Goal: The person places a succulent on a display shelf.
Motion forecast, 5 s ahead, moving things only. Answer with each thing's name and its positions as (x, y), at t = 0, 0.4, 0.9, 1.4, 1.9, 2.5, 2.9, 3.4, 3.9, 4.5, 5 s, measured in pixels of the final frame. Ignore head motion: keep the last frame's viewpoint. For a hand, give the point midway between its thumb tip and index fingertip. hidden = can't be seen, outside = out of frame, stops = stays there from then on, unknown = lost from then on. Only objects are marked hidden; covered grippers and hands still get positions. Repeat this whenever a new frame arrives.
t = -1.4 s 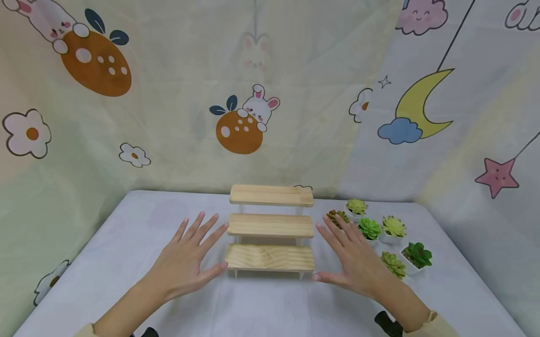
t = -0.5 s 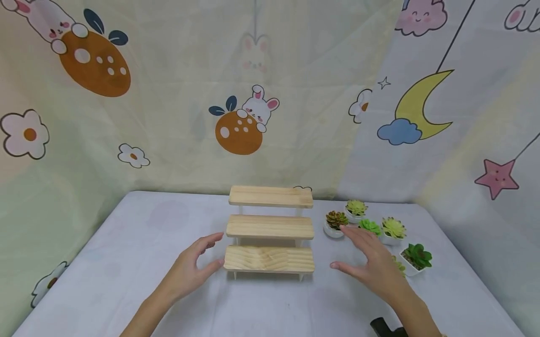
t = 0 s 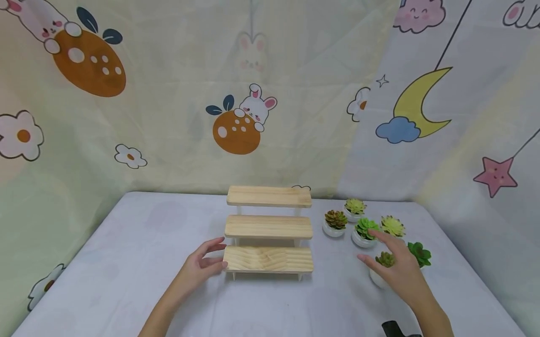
olive-green succulent in round white pot: (383, 268) (383, 268) (383, 268) (383, 268) (383, 268) (387, 270) (386, 270) (384, 265) (363, 260) (333, 253) (300, 251)
right hand: (368, 244) (391, 247) (404, 259) (403, 270) (397, 277) (394, 275) (393, 273) (389, 268) (366, 263) (335, 256) (303, 258)

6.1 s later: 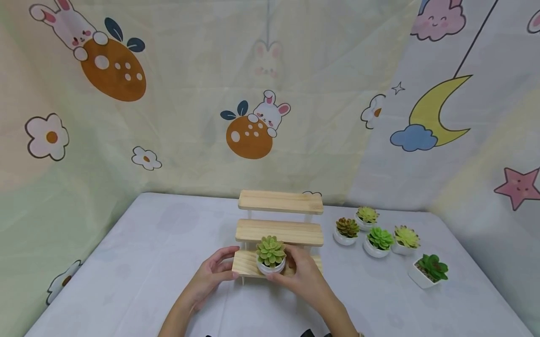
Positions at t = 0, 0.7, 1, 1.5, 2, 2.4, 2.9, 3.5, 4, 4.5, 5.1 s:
right hand: (275, 263) (269, 261) (269, 260) (273, 260) (299, 252) (322, 243) (348, 235) (382, 235) (389, 240) (387, 243) (388, 245)

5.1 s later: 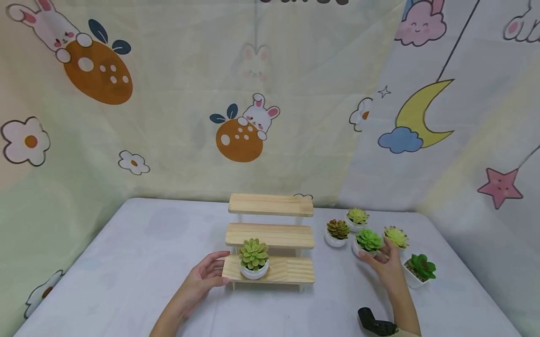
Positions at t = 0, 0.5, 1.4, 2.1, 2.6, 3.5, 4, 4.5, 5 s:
bright green succulent in round white pot: (368, 244) (361, 246) (360, 248) (362, 237) (339, 236) (282, 259) (285, 261) stops
right hand: (378, 246) (370, 250) (366, 250) (368, 239) (340, 239) (285, 264) (285, 265) (290, 264) (293, 266)

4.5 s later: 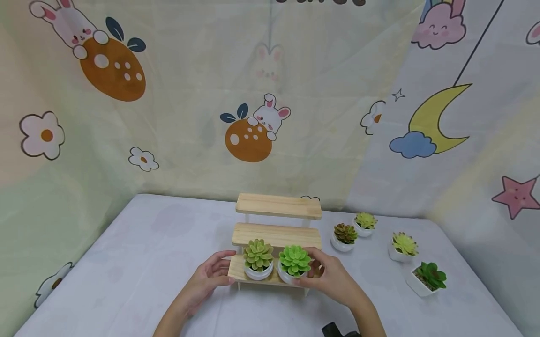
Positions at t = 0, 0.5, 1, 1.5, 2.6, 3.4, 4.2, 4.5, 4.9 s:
right hand: (297, 266) (300, 269) (299, 269) (314, 265) (354, 230) (354, 237) (350, 240) stops

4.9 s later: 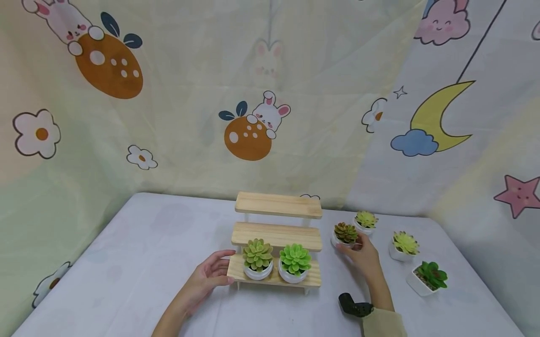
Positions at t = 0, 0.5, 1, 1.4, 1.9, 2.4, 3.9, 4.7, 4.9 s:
reddish-brown succulent in round white pot: (345, 236) (345, 236) (350, 225) (351, 219) (322, 219) (293, 224) (266, 226) stops
right hand: (349, 240) (351, 239) (354, 229) (354, 221) (325, 224) (296, 229) (275, 230) (272, 230) (271, 230)

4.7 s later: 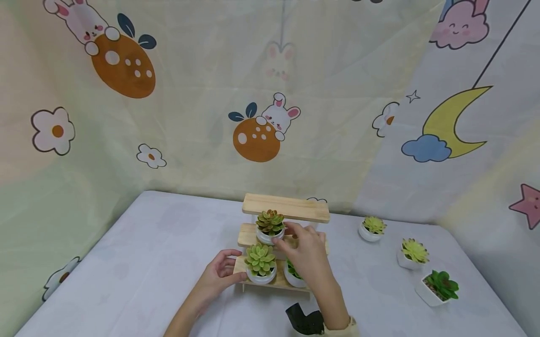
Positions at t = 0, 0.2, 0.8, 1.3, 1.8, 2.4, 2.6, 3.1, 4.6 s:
pale yellow-green succulent in white pot: (413, 254) (413, 254) (413, 254) (413, 254) (413, 254) (413, 254) (413, 254) (413, 253) (402, 253)
right hand: (279, 233) (278, 232) (284, 231) (313, 224) (353, 227) (410, 238) (414, 240) (414, 245) (406, 245)

